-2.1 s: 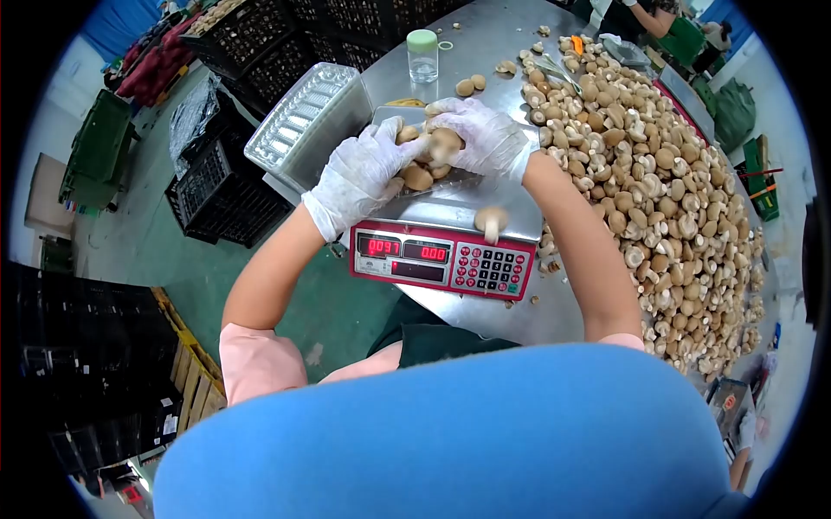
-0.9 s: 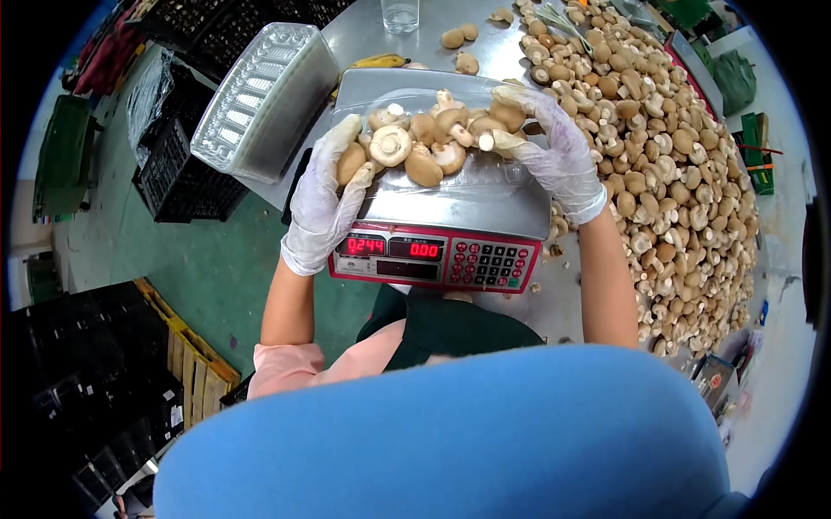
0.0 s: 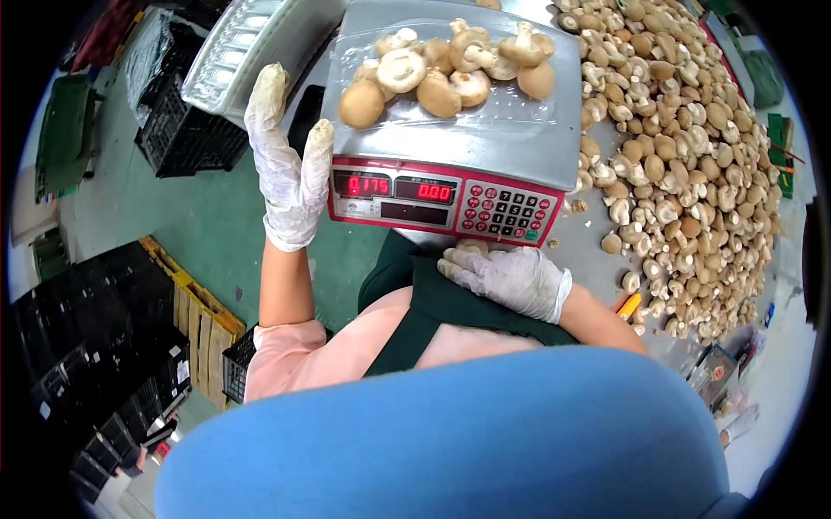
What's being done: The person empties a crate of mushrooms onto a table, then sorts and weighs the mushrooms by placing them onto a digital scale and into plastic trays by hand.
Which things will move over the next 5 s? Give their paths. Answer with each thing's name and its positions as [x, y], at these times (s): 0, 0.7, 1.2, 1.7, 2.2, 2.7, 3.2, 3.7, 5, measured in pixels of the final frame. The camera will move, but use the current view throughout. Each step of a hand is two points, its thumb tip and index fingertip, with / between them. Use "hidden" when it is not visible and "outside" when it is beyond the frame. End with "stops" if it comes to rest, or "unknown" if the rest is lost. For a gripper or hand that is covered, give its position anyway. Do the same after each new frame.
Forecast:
clear plastic tray: [448, 75] [448, 75] [448, 75] [448, 75] [448, 75] [448, 75] [448, 75] [448, 75] [492, 83]
brown mushroom: [471, 247] [625, 246] hidden hidden hidden hidden hidden hidden hidden
large brown mushroom: [362, 103] [363, 99] [349, 96] [523, 91] [586, 45] [583, 103] hidden hidden hidden
left hand: [329, 121]/[272, 71] [360, 111]/[338, 60] [362, 104]/[333, 61] [512, 117]/[545, 28] [438, 110]/[451, 35] [436, 91]/[439, 12] outside outside [371, 95]/[364, 42]
right hand: [477, 280]/[450, 266] [646, 237]/[629, 223] [577, 93]/[578, 56] [540, 25]/[483, 6] [576, 41]/[576, 8] [548, 80]/[564, 39] [585, 74]/[583, 43] [621, 118]/[621, 92] [568, 105]/[563, 96]

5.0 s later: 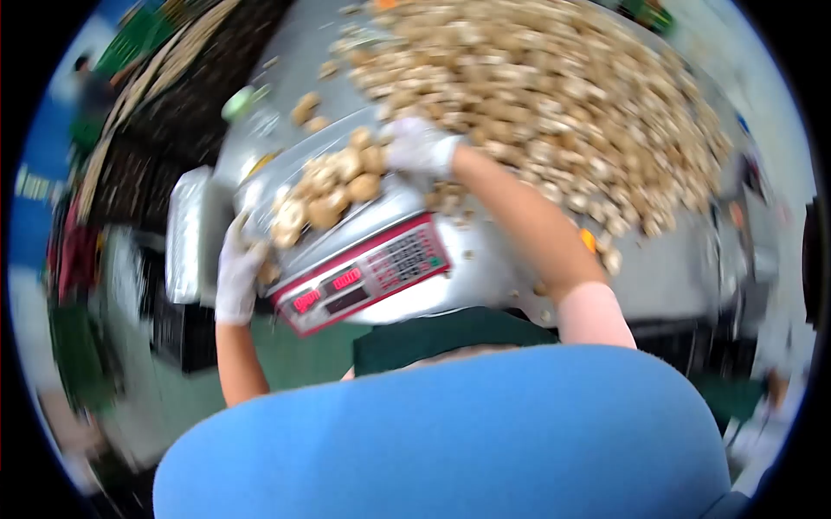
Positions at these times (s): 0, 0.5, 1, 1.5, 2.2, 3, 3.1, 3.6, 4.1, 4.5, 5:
clear plastic tray: [325, 188] [614, 225] [667, 282] [676, 285] [670, 279] [669, 266] hidden hidden hidden hidden hidden
clear plastic tray: hidden hidden hidden hidden hidden [191, 220] [191, 220] [189, 225] [186, 229] [314, 195] [327, 195]
handful of mushrooms: hidden hidden hidden hidden hidden hidden hidden hidden [518, 189] [491, 151] [323, 202]
left hand: [266, 242]/[250, 212] [547, 232]/[538, 181] [642, 285]/[640, 242] [515, 191]/[510, 156] [346, 210]/[341, 176] [233, 206]/[233, 185] [223, 189]/[222, 173] [203, 211]/[203, 218] [198, 215]/[195, 219] [333, 225]/[339, 201] [254, 151]/[247, 128]
right hand: [386, 158]/[386, 153] [645, 234]/[645, 230] [691, 297]/[693, 294] [698, 285]/[699, 272] [667, 280]/[672, 266] [503, 222]/[498, 184] [509, 220]/[505, 182] [513, 208]/[502, 176] [528, 212]/[509, 187] [481, 165]/[463, 128] [329, 221]/[303, 201]

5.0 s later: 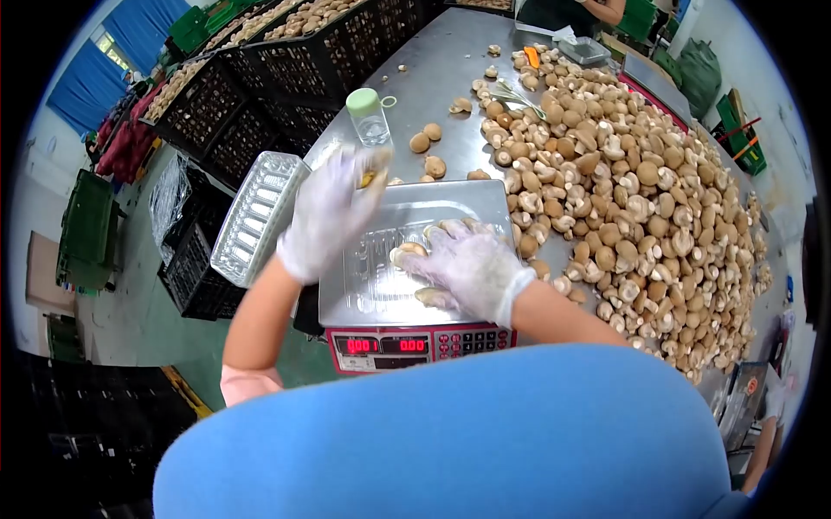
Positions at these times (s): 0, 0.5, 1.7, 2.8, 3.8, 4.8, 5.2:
handful of mushrooms: [418, 257] [443, 252] [443, 252] hidden hidden hidden hidden
handful of small mushrooms: [427, 147] [438, 163] [478, 177] [380, 269] [384, 273] hidden hidden
handful of mushrooms: hidden [553, 181] [527, 160] [442, 255] [453, 252] hidden hidden
left hand: [381, 184]/[383, 154] [440, 175]/[451, 140] [466, 184]/[494, 174] [413, 305]/[367, 212] [354, 295]/[306, 206] [371, 305]/[341, 231] [433, 270]/[443, 214]
right hand: [430, 295]/[410, 262] [561, 206]/[561, 166] [519, 151]/[521, 153] [450, 275]/[412, 218] [543, 229]/[536, 203] [518, 212]/[506, 189] [541, 229]/[534, 210]

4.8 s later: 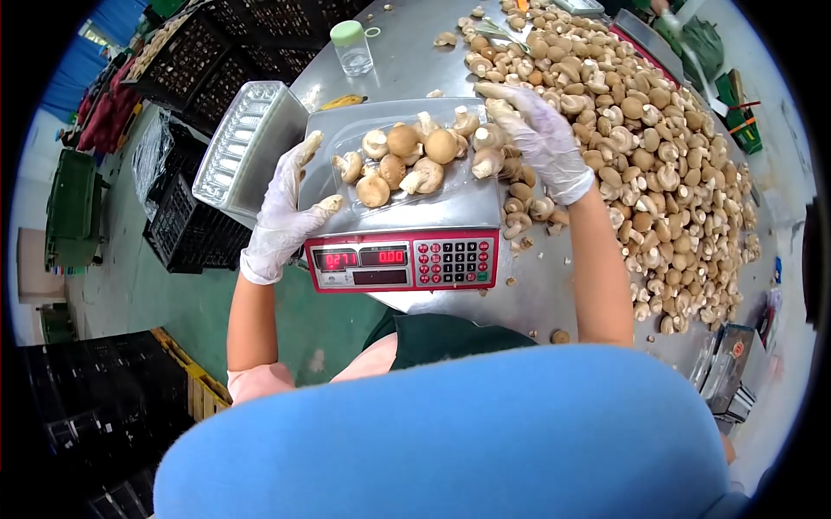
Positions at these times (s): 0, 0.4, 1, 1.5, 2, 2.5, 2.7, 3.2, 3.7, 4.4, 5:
clear plastic tray: [413, 156] [413, 156] [410, 160] [567, 226] [662, 356] [667, 377] [658, 368] [657, 366] [664, 372] stops
clear plastic tray: hidden hidden hidden hidden hidden hidden hidden hidden [244, 131] [242, 131] [387, 152]
handful of mushrooms: hidden hidden hidden hidden hidden hidden hidden hidden hidden [532, 215] [508, 210]
left hand: [347, 200]/[319, 134] [410, 166]/[420, 109] [342, 188]/[338, 163] [474, 233]/[485, 185] [633, 337]/[646, 310] [653, 361]/[657, 342] [657, 370]/[660, 343] [606, 208]/[614, 167] [239, 143]/[237, 145] [247, 146]/[249, 153] [343, 181]/[344, 172]
right hand: [495, 111]/[483, 92] [520, 137]/[513, 119] [502, 144]/[500, 133] [628, 259]/[631, 245] [675, 392]/[677, 387] [671, 404]/[675, 399] [669, 401]/[671, 397] [671, 383]/[674, 378] [697, 374]/[702, 362] [577, 259]/[580, 216] [500, 236]/[503, 188]

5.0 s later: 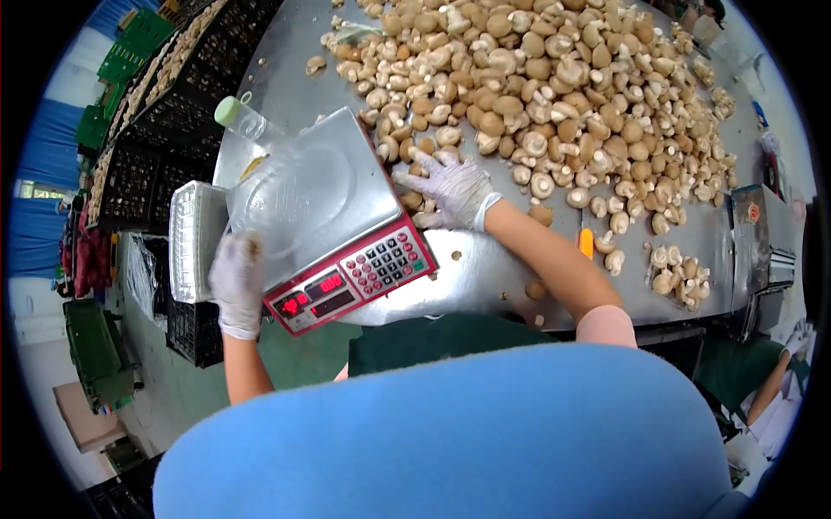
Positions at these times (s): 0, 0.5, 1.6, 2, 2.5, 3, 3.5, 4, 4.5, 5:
clear plastic tray: [279, 201] [305, 197] [309, 166] [307, 157] [313, 195] stops
handful of mushrooms: [415, 192] [423, 171] [422, 141] [389, 157] [345, 180] [341, 173] [318, 182] stops
handful of mushrooms: hidden hidden hidden hidden hidden hidden [396, 138] [387, 150] [398, 151] [419, 126]
left hand: [256, 243]/[252, 236] [463, 313]/[472, 307] [491, 279]/[498, 273] [463, 261]/[470, 253] [317, 248]/[308, 238] [397, 202]/[399, 161] [365, 198]/[357, 156] [290, 232]/[268, 204] [269, 245]/[250, 223] [244, 256]/[221, 240]
right hand: [422, 219]/[401, 175] [428, 192]/[425, 170] [411, 149]/[427, 139] [321, 185]/[312, 169] [365, 80]/[340, 77] [498, 268]/[493, 244] [419, 154]/[393, 118] [395, 156]/[384, 140] [411, 156]/[390, 143] [426, 135]/[405, 114]

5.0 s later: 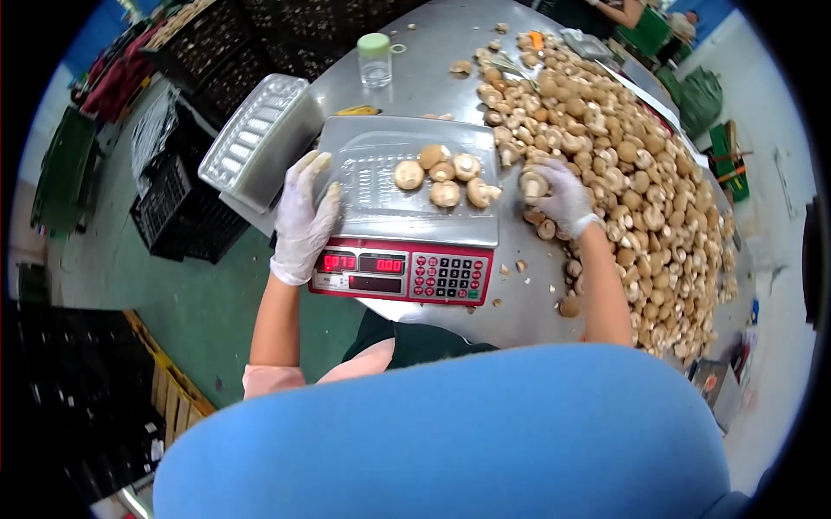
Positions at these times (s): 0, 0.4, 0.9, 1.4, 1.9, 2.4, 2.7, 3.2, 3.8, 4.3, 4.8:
handful of mushrooms: [534, 186] [390, 181] [370, 177] hidden hidden hidden hidden hidden hidden hidden hidden
handful of mushrooms: hidden hidden hidden hidden [502, 139] [513, 146] [543, 137] [412, 141] [410, 141] [425, 155] [425, 155]
left hand: [336, 188]/[327, 156] [374, 207]/[342, 142] [381, 193]/[354, 135] [381, 165]/[389, 139] [401, 173]/[406, 147] [409, 183]/[410, 149] [401, 170]/[400, 128] [384, 144]/[378, 109] [368, 161]/[366, 138] [364, 179]/[359, 150] [482, 291]/[511, 233]
right hand: [532, 195]/[530, 169] [401, 195]/[374, 163] [412, 184]/[416, 132] [409, 151]/[413, 111] [492, 157]/[495, 123] [507, 149]/[506, 142] [530, 147]/[545, 110] [412, 177]/[398, 132] [426, 118]/[409, 102] [413, 132]/[406, 102] [580, 277]/[582, 263]

